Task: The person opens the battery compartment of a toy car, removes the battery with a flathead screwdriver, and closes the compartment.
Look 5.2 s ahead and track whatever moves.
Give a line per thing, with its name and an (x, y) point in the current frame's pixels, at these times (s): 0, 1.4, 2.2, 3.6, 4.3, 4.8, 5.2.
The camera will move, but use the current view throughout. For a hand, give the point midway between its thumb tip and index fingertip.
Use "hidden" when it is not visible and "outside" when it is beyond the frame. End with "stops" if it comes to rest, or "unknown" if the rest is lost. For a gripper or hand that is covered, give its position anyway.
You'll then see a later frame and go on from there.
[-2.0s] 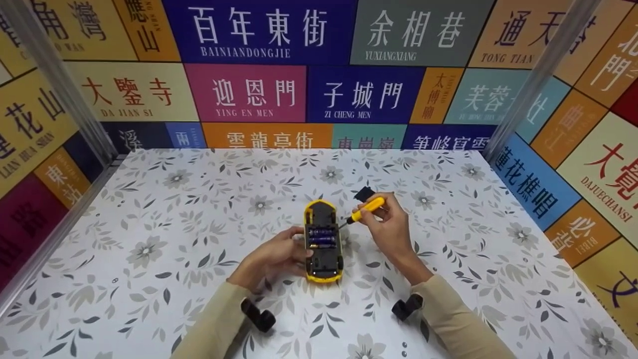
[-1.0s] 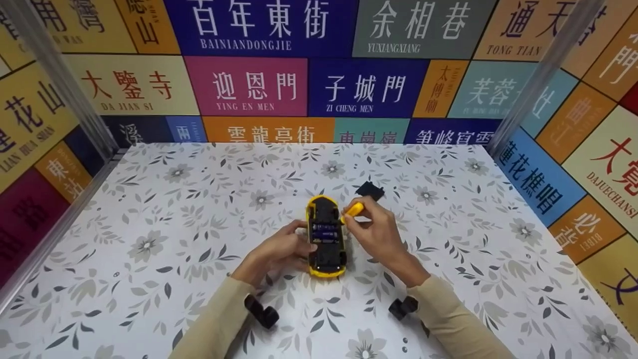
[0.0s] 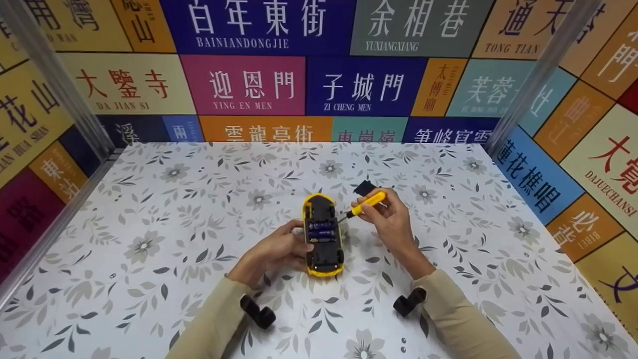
right hand: (369, 197) (381, 203) (384, 191) (353, 203) (366, 195) (365, 196) (359, 201)

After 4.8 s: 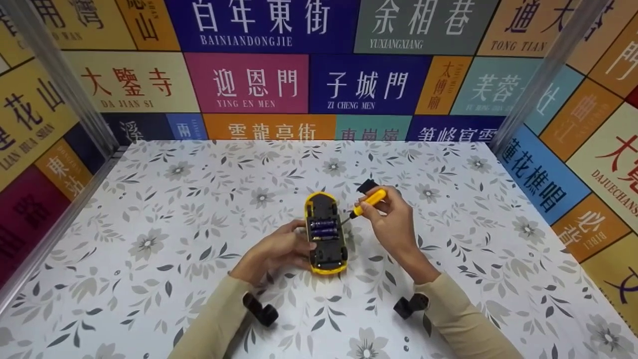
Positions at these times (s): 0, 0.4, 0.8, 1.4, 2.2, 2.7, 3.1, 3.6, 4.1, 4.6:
yellow-handled screwdriver: (366, 204) (359, 208) (368, 205) (373, 205) (366, 209) (368, 211) (367, 220) (388, 199) (412, 186) (412, 190)
right hand: (369, 195) (362, 200) (372, 195) (381, 194) (366, 200) (371, 201) (377, 209) (401, 186) (421, 172) (415, 170)

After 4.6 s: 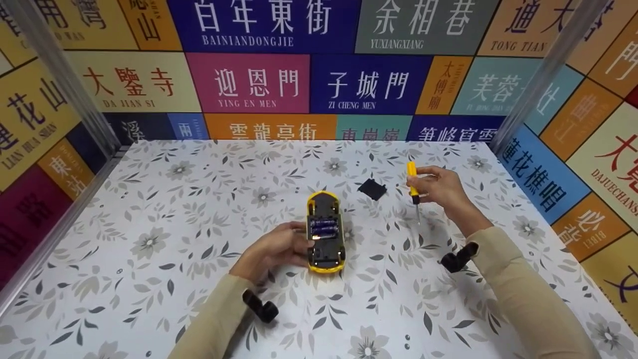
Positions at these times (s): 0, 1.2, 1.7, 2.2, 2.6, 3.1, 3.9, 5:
yellow toy car: (325, 232) (327, 233) (329, 233) (326, 231) (326, 229) (326, 233) (341, 206) (338, 206)
yellow-handled screwdriver: (414, 188) (430, 208) stops
purple battery: (324, 223) (326, 223) (331, 224) (328, 221) (331, 217) (333, 221) (346, 203) (344, 204)
purple battery: (324, 233) (326, 234) (329, 235) (325, 231) (325, 226) (324, 229) (335, 205) (332, 205)
left hand: (320, 231) (320, 232) (325, 227) (321, 222) (321, 217) (321, 217) (308, 194) (306, 199)
right hand: (416, 170) (433, 194) (421, 181) (381, 188) (362, 191) (361, 196) (388, 192) (387, 190)

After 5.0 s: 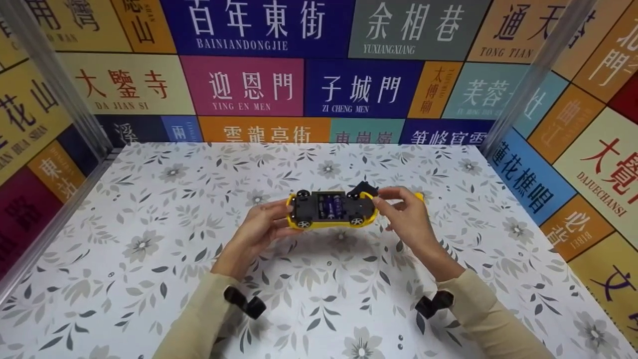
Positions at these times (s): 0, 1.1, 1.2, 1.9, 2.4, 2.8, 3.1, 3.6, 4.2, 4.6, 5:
yellow toy car: (332, 208) (331, 217) (331, 217) (330, 219) (330, 222) (329, 222) (329, 235) (331, 225) (331, 222) stops
purple battery: (338, 206) (339, 216) (339, 216) (336, 219) (335, 222) (335, 222) (334, 222) (334, 222) (339, 220) (358, 208) (379, 203)
purple battery: (326, 207) (327, 216) stops
left hand: (300, 201) (303, 205) (303, 205) (301, 207) (301, 209) (303, 211) (309, 216) (304, 212) stops
right hand: (380, 192) (345, 213) (345, 212) (345, 213) (343, 216) (347, 214) (334, 218) (343, 214) (347, 217) (361, 204) (383, 198)

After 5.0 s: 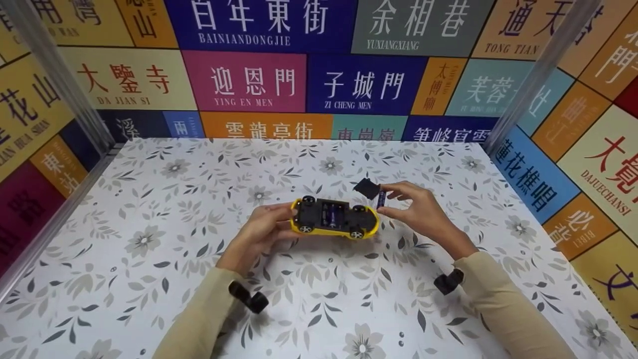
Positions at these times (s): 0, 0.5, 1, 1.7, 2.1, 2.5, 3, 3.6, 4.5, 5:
yellow toy car: (335, 217) (334, 217) (331, 215) (332, 216) (334, 216) (331, 218) (328, 221) (320, 216) (321, 217) (324, 220)
purple battery: (381, 199) (394, 207) (396, 211) stops
right hand: (385, 195) (398, 203) (400, 206) (384, 194) (356, 206) (336, 211) (331, 213) (329, 208) stops

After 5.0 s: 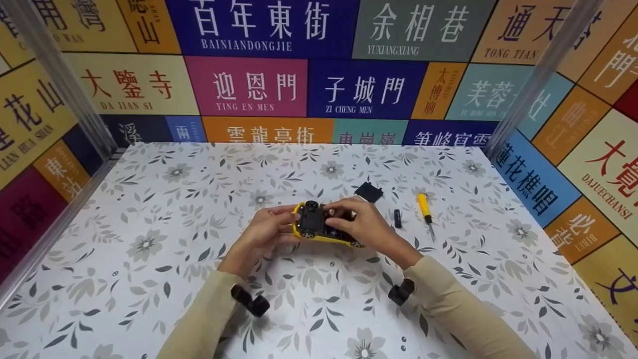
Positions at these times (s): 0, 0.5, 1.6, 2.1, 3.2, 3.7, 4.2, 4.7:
purple battery: (331, 212) (352, 198) (408, 203) (411, 218) (415, 222) stops
right hand: (331, 209) (351, 193) (411, 189) (414, 205) (400, 197) (353, 210) (338, 218) (338, 218)

